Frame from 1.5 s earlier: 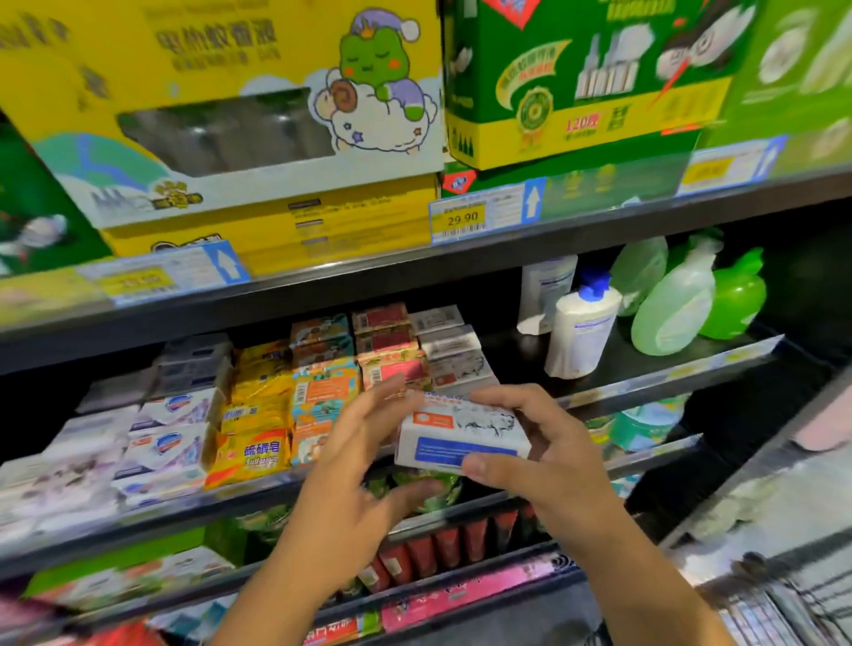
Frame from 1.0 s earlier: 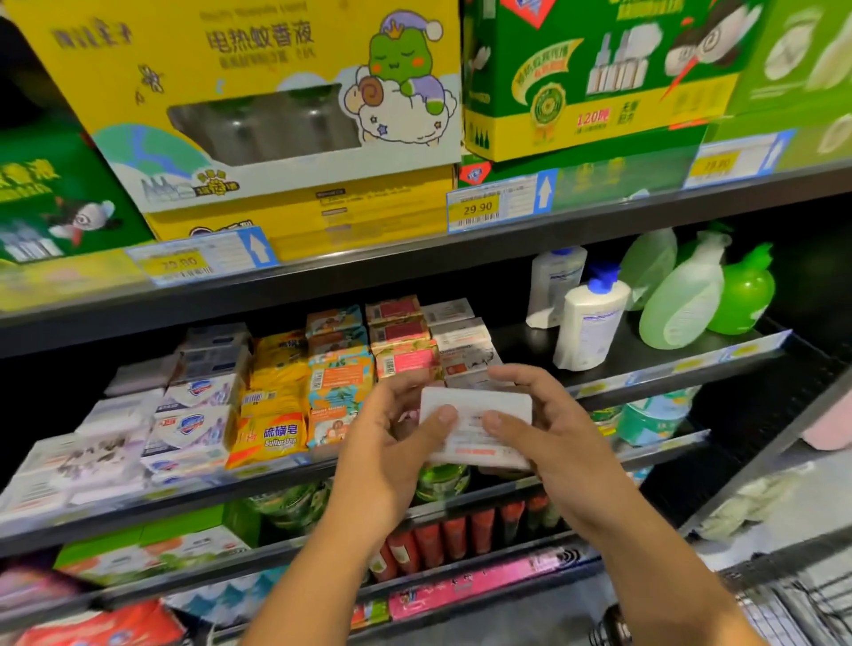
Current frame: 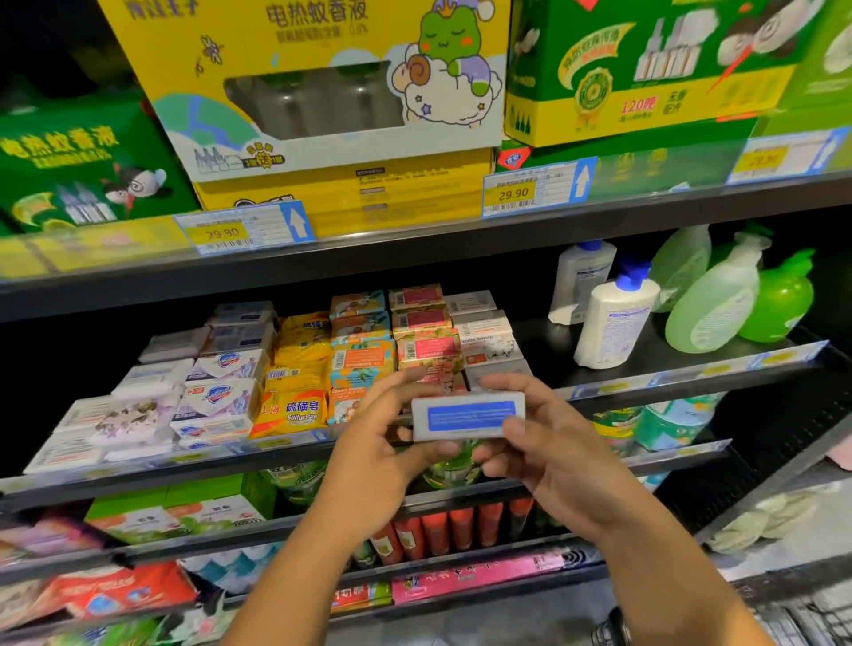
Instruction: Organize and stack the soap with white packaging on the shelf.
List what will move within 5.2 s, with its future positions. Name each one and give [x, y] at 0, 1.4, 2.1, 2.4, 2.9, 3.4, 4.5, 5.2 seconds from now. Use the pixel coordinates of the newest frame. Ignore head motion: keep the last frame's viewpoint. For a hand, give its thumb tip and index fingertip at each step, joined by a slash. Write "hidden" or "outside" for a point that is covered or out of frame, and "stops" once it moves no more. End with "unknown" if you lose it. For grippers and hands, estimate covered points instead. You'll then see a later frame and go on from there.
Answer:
white Goat Soap box: [467, 416] [464, 412] [448, 422] [439, 433] [388, 423] [269, 415] [65, 384] [116, 379]
left hand: [465, 442]/[451, 384] [449, 437]/[440, 390] [449, 453]/[425, 397] [467, 457]/[435, 396] [408, 471]/[376, 400] [236, 394]/[239, 390] [71, 409]/[70, 387] [108, 404]/[113, 366]
right hand: [486, 427]/[475, 391] [489, 464]/[483, 394] [462, 478]/[458, 409] [422, 496]/[417, 421] [379, 443]/[394, 361] [288, 392]/[291, 406] [112, 383]/[106, 362] [94, 413]/[133, 367]

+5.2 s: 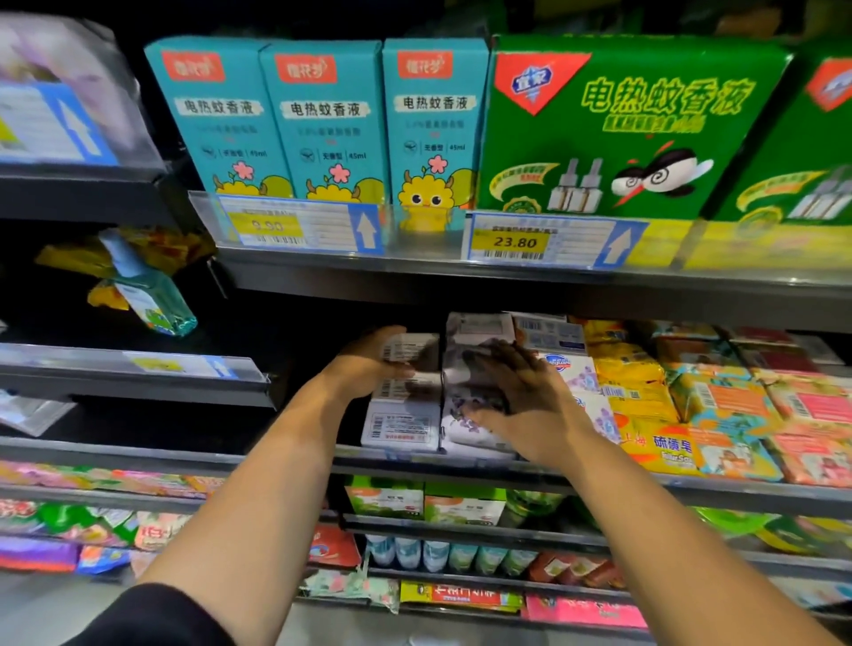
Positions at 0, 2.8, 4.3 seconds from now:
white Goat Soap box: [410, 352] hidden [674, 401]
white Goat Soap box: [815, 349] [816, 350] outside
left hand: [408, 378]/[400, 335] [849, 389]/[801, 338] outside
right hand: [467, 403]/[469, 351] [830, 392]/[791, 342] outside

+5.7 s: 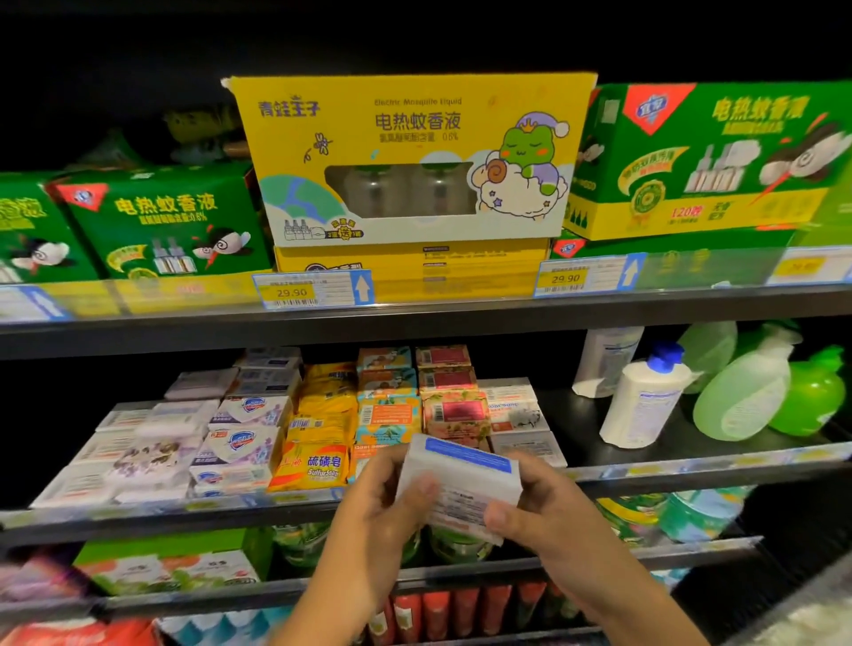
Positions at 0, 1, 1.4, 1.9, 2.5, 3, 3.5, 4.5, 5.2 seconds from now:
white Goat Soap box: [459, 486] [485, 502] [483, 487] [471, 483] [434, 499] [373, 492] [219, 482] [71, 443] [130, 391]
left hand: [456, 474]/[437, 451] [493, 547]/[474, 469] [480, 564]/[458, 466] [460, 555]/[439, 454] [477, 523]/[440, 457] [404, 542]/[382, 468] [195, 471]/[193, 462] [81, 470]/[98, 412] [131, 402]/[121, 388]
right hand: [474, 505]/[466, 463] [501, 480]/[495, 469] [507, 462]/[500, 441] [491, 467]/[490, 434] [432, 558]/[429, 487] [367, 522]/[385, 431] [236, 476]/[245, 471] [75, 460]/[83, 411] unknown

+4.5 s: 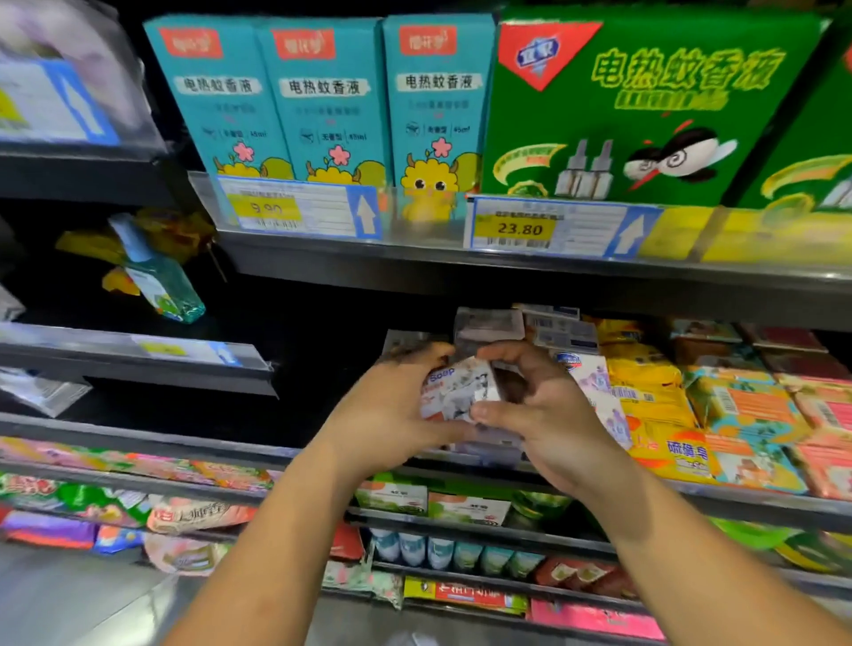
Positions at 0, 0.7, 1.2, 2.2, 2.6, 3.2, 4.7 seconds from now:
white Goat Soap box: [459, 392] [421, 322] stops
left hand: [486, 428]/[462, 356] [426, 335]/[407, 317] [421, 321]/[417, 312] [423, 374]/[419, 364] [596, 360]/[591, 334] outside/[833, 358] outside/[833, 363]

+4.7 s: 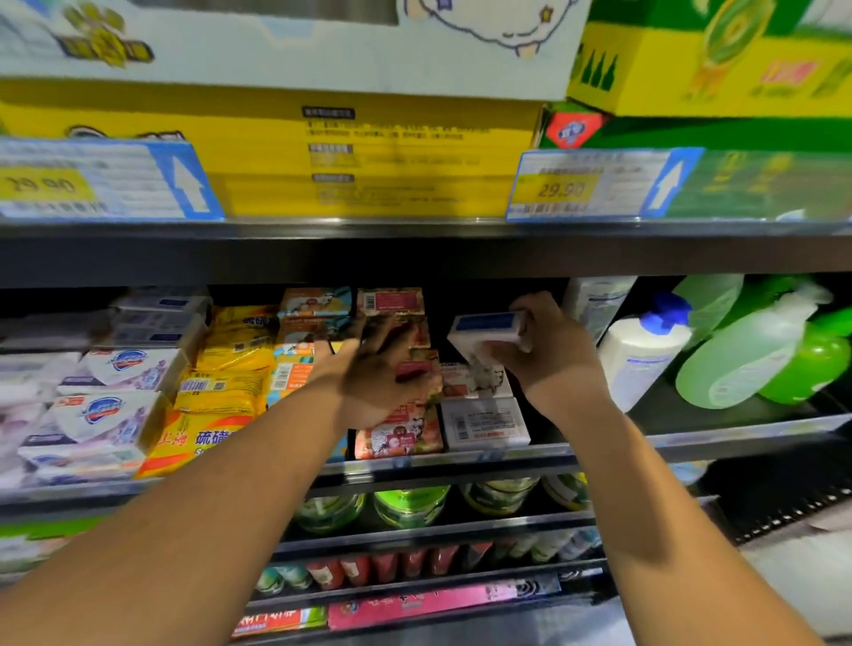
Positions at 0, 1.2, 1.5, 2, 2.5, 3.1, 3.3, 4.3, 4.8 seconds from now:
white Goat Soap box: [487, 336] [456, 552] [431, 549] [451, 543] [421, 581] [385, 622] [422, 613] [397, 592] [445, 568]
left hand: [437, 375]/[414, 323] [414, 515]/[411, 432] [393, 530]/[403, 455] [432, 589]/[409, 442] [379, 529]/[367, 436] [370, 584]/[365, 446] outside/[389, 482] [372, 594]/[360, 462] [417, 586]/[366, 452]
right hand: [488, 344]/[513, 309] [480, 467]/[471, 456] [475, 478]/[455, 443] [465, 469]/[471, 426] [444, 497]/[436, 452] [429, 537]/[423, 458] [454, 489]/[443, 463] [418, 564]/[431, 468] [462, 569]/[484, 452]

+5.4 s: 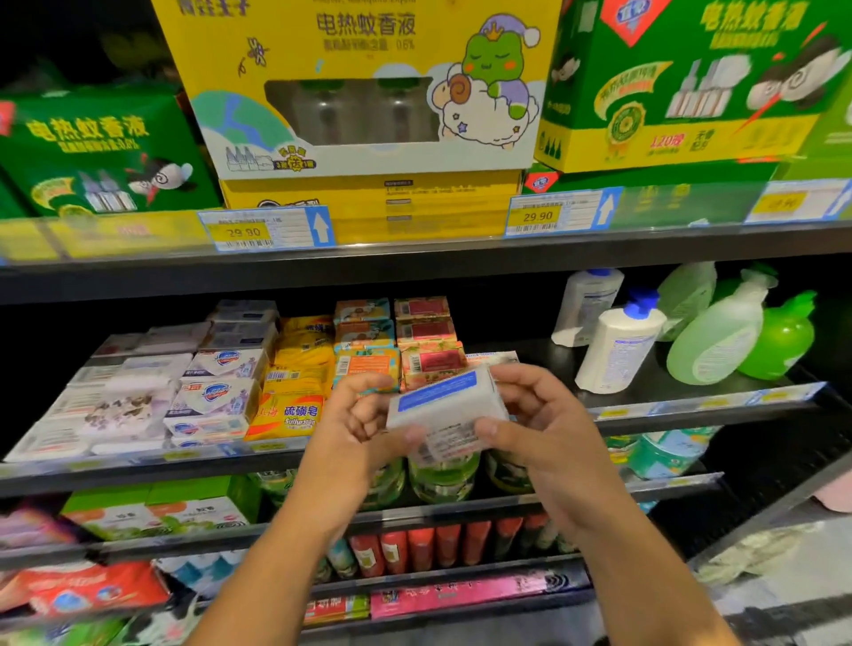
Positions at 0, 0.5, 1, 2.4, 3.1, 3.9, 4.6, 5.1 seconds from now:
white Goat Soap box: [447, 414] [363, 446] [166, 411] [95, 362] stops
left hand: [434, 437]/[396, 388] [329, 412]/[336, 421] [166, 426]/[157, 378] [86, 379]/[102, 355] [187, 368]/[204, 354] [447, 393]/[434, 346] [446, 398]/[434, 339] [452, 398]/[435, 342]
right hand: [472, 428]/[485, 376] [385, 429]/[384, 425] [186, 406]/[199, 380] [86, 382]/[130, 342] [293, 384]/[318, 371] [499, 386]/[486, 351] [501, 403]/[486, 329] [500, 376]/[505, 348]

